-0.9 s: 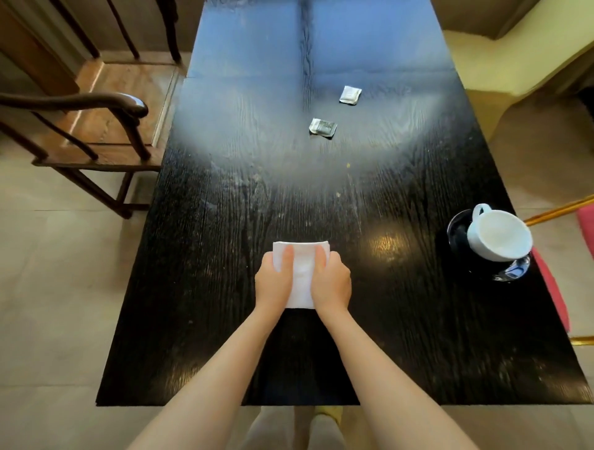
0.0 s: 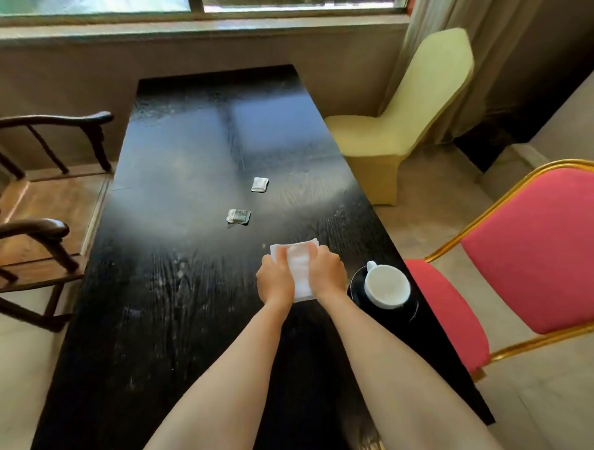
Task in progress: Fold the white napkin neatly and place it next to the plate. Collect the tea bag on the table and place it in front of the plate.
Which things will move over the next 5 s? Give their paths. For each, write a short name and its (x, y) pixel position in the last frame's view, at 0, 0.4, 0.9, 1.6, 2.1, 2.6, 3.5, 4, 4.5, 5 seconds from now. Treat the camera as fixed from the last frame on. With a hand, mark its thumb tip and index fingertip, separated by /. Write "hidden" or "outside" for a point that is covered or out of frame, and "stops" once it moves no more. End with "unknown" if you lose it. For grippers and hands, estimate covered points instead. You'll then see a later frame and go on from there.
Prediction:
folded white napkin: (298, 269) (358, 229) stops
green and white tea bag: (239, 216) (239, 216) (239, 216) (239, 216) (239, 216) (237, 215) (224, 244) (224, 243) (242, 250) (303, 282)
green and white tea bag: (260, 185) (260, 185) (260, 185) (260, 185) (260, 185) (260, 185) (260, 185) (254, 199) (251, 242) (316, 279)
left hand: (277, 249)/(280, 265) (337, 211)/(339, 226) (350, 237)/(342, 230) (356, 235)/(342, 227) (268, 228)/(258, 217) (230, 244)/(212, 233) (219, 237)/(214, 226) (220, 236)/(215, 223) (236, 235)/(235, 225) (301, 269)/(301, 255)
right hand: (317, 242)/(317, 257) (370, 208)/(369, 222) (376, 231)/(371, 231) (375, 228)/(369, 219) (308, 216)/(308, 209) (241, 218)/(247, 210) (257, 191)/(261, 185) (259, 202)/(259, 201) (252, 241)/(252, 237) (314, 278)/(318, 273)

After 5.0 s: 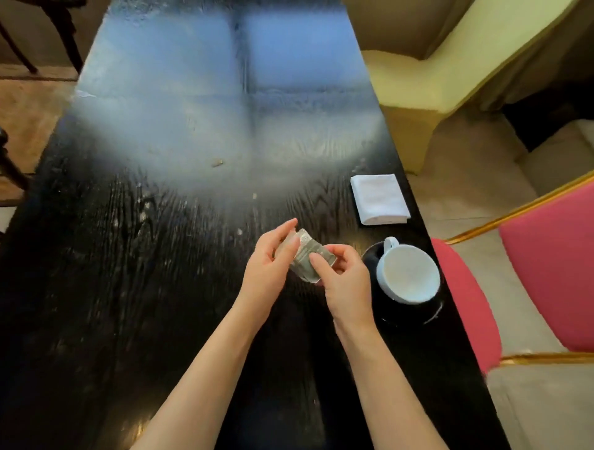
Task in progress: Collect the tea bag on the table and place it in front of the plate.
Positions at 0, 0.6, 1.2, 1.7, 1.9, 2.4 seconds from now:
green and white tea bag: (314, 255) (423, 371) (417, 377) (423, 380) (421, 378) (426, 379)
left hand: (295, 237)/(298, 217) (419, 368)/(406, 339) (409, 392)/(411, 337) (422, 399)/(412, 342) (417, 396)/(410, 346) (423, 399)/(415, 353)
right hand: (311, 253)/(317, 247) (438, 365)/(433, 346) (417, 397)/(425, 351) (419, 398)/(418, 349) (424, 398)/(423, 351) (437, 389)/(433, 351)

